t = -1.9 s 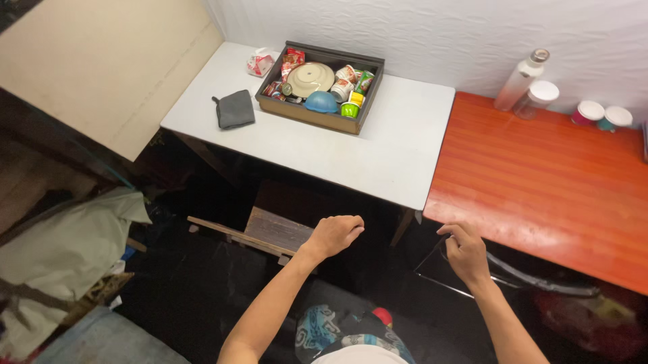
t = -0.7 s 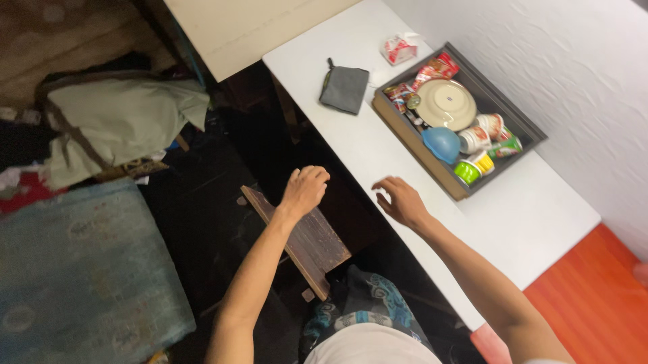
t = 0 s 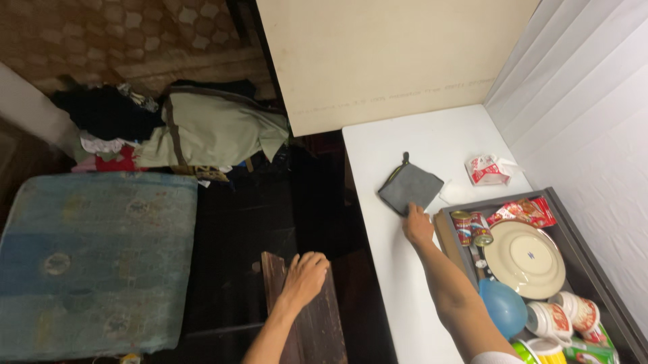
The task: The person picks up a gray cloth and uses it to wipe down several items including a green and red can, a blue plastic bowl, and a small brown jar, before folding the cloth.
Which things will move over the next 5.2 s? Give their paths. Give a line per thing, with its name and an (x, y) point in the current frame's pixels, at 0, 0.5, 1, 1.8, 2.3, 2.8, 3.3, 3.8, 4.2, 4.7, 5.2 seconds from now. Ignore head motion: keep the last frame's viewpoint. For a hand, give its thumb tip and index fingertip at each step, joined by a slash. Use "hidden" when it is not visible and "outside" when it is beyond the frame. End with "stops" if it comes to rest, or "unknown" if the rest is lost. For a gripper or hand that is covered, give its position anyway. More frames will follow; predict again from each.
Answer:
gray cloth with yellow lining: (410, 189) (396, 236) (403, 360) outside outside outside outside outside outside outside outside
green and red can: (591, 355) (591, 355) (591, 355) (591, 355) (591, 355) (591, 355) (591, 355) (591, 355) outside outside outside
left hand: (323, 268)/(327, 264) (358, 286)/(363, 265) (396, 362)/(405, 333) outside outside outside outside outside outside outside/(608, 357) outside
right hand: (404, 221)/(410, 204) (400, 265)/(401, 257) (407, 350)/(411, 344) outside outside outside outside outside outside outside outside

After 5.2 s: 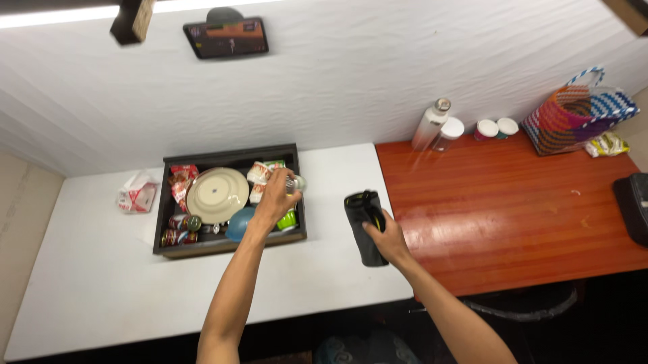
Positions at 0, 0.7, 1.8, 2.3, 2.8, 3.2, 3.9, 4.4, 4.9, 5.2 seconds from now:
gray cloth with yellow lining: (367, 226) (359, 275) (398, 255) (399, 256) (403, 254) (396, 272) (397, 279) (398, 284) (387, 297) (388, 298)
green and red can: (294, 184) (327, 260) (381, 278) (383, 286) (389, 287) (372, 281) (370, 282) (371, 282) (359, 293) (345, 320)
left hand: (294, 192)/(287, 177) (324, 252)/(318, 244) (387, 268)/(371, 256) (383, 275)/(370, 267) (387, 279)/(381, 272) (380, 274)/(368, 267) (370, 275)/(362, 265) (375, 276)/(361, 263) (369, 289)/(347, 272) (356, 336)/(348, 306)
right hand: (365, 224)/(367, 213) (355, 267)/(350, 254) (394, 251)/(390, 243) (394, 253)/(390, 246) (398, 249)/(395, 244) (392, 270)/(388, 263) (393, 278)/(389, 269) (394, 284)/(390, 276) (383, 296)/(377, 283) (386, 300)/(377, 286)

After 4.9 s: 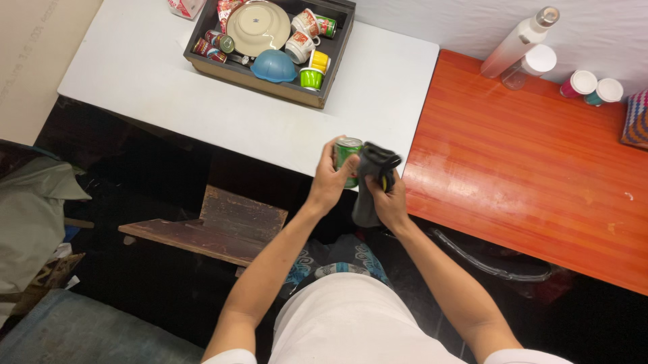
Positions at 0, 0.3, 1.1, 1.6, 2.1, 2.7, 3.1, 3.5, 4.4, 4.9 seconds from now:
gray cloth with yellow lining: (373, 180) (372, 182) (345, 192) (340, 194) (317, 186) (314, 186) (321, 184) (339, 187) (357, 155) (377, 156)
green and red can: (348, 161) (323, 173) (320, 187) (307, 185) (296, 185) (290, 185) (295, 195) (313, 188) (334, 153) (348, 147)
left hand: (357, 156)/(347, 139) (326, 190)/(331, 159) (324, 203)/(326, 173) (317, 194)/(314, 169) (296, 172)/(301, 164) (289, 172)/(284, 163) (294, 181)/(298, 170) (315, 175)/(319, 172) (328, 136)/(335, 142) (352, 165)/(349, 129)
right hand: (369, 177)/(370, 165) (370, 182)/(368, 167) (344, 198)/(344, 178) (344, 195)/(344, 177) (316, 189)/(319, 173) (309, 186)/(312, 174) (319, 178)/(322, 168) (336, 180)/(338, 172) (353, 154)/(351, 144) (372, 161)/(366, 147)

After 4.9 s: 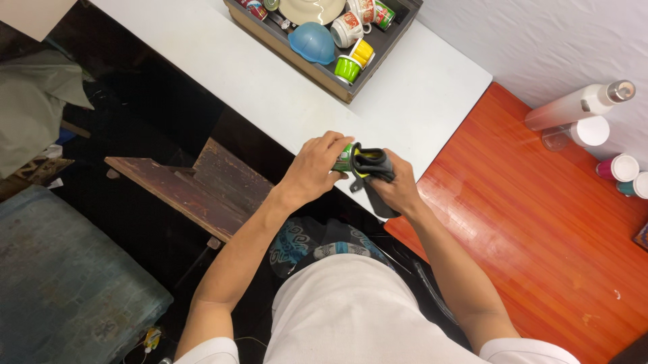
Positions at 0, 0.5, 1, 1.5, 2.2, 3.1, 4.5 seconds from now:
gray cloth with yellow lining: (375, 175) (354, 171) (330, 155) (331, 130) (333, 139) (333, 139) (329, 129)
green and red can: (346, 157) (332, 137) (302, 137) (248, 98) (321, 110) (358, 80) (357, 77)
left hand: (345, 176)/(353, 139) (325, 124)/(321, 109) (303, 124)/(311, 124) (239, 87)/(263, 92) (285, 128)/(289, 103) (288, 130)/(294, 120) (301, 32)/(327, 14)
right hand: (369, 177)/(366, 161) (357, 181)/(356, 158) (332, 156)/(328, 138) (325, 137)/(344, 109) (332, 127)/(344, 109) (354, 94)/(379, 70) (328, 138)/(339, 119)

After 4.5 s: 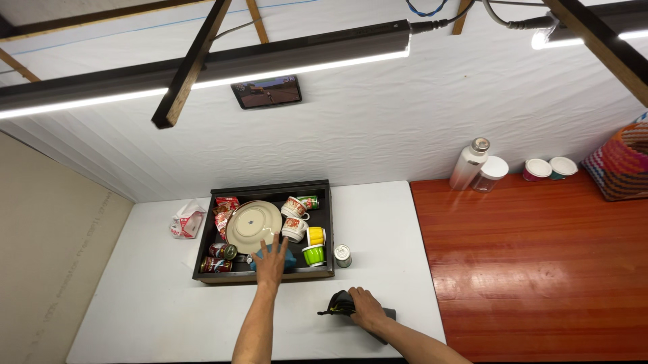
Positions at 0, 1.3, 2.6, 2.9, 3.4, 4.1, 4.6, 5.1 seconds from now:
gray cloth with yellow lining: (349, 308) (378, 342) outside (473, 359) outside (482, 362) outside outside
blue plastic bowl: (273, 259) (337, 296) (399, 334) (417, 345) (416, 359) (425, 343) outside (430, 363)
left hand: (276, 257)/(286, 233) (322, 312)/(324, 305) (390, 357)/(386, 339) outside/(395, 350) (400, 361)/(389, 354) outside/(394, 357) outside/(409, 348) (423, 360)/(414, 345)
right hand: (353, 315)/(348, 293) (370, 324)/(367, 310) (462, 345)/(450, 339) (462, 324)/(451, 329) (458, 351)/(450, 344) (460, 339)/(451, 329) outside/(437, 363) outside

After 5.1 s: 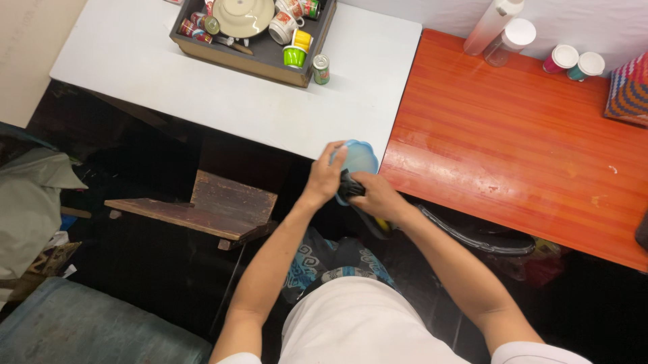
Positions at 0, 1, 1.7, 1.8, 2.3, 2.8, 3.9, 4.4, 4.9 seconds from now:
gray cloth with yellow lining: (358, 196) (405, 177) (317, 135) (307, 135) (290, 142) (303, 156) (311, 165) (317, 148) (313, 143)
blue plastic bowl: (355, 168) (365, 187) (286, 161) (280, 161) (273, 174) (273, 175) (300, 151) (298, 145) (290, 129)
left hand: (346, 149)/(346, 145) (349, 188)/(348, 171) (268, 141)/(283, 167) (268, 143)/(280, 164) (262, 140)/(282, 163) (236, 150)/(266, 149) (267, 132)/(298, 134) (267, 127)/(296, 129) (251, 114)/(279, 111)
right hand: (352, 194)/(353, 184) (396, 193)/(390, 167) (313, 145)/(312, 126) (305, 135)/(305, 126) (287, 159)/(293, 139) (295, 172)/(303, 151) (314, 177)/(314, 157) (317, 162)/(321, 141) (307, 153)/(311, 136)

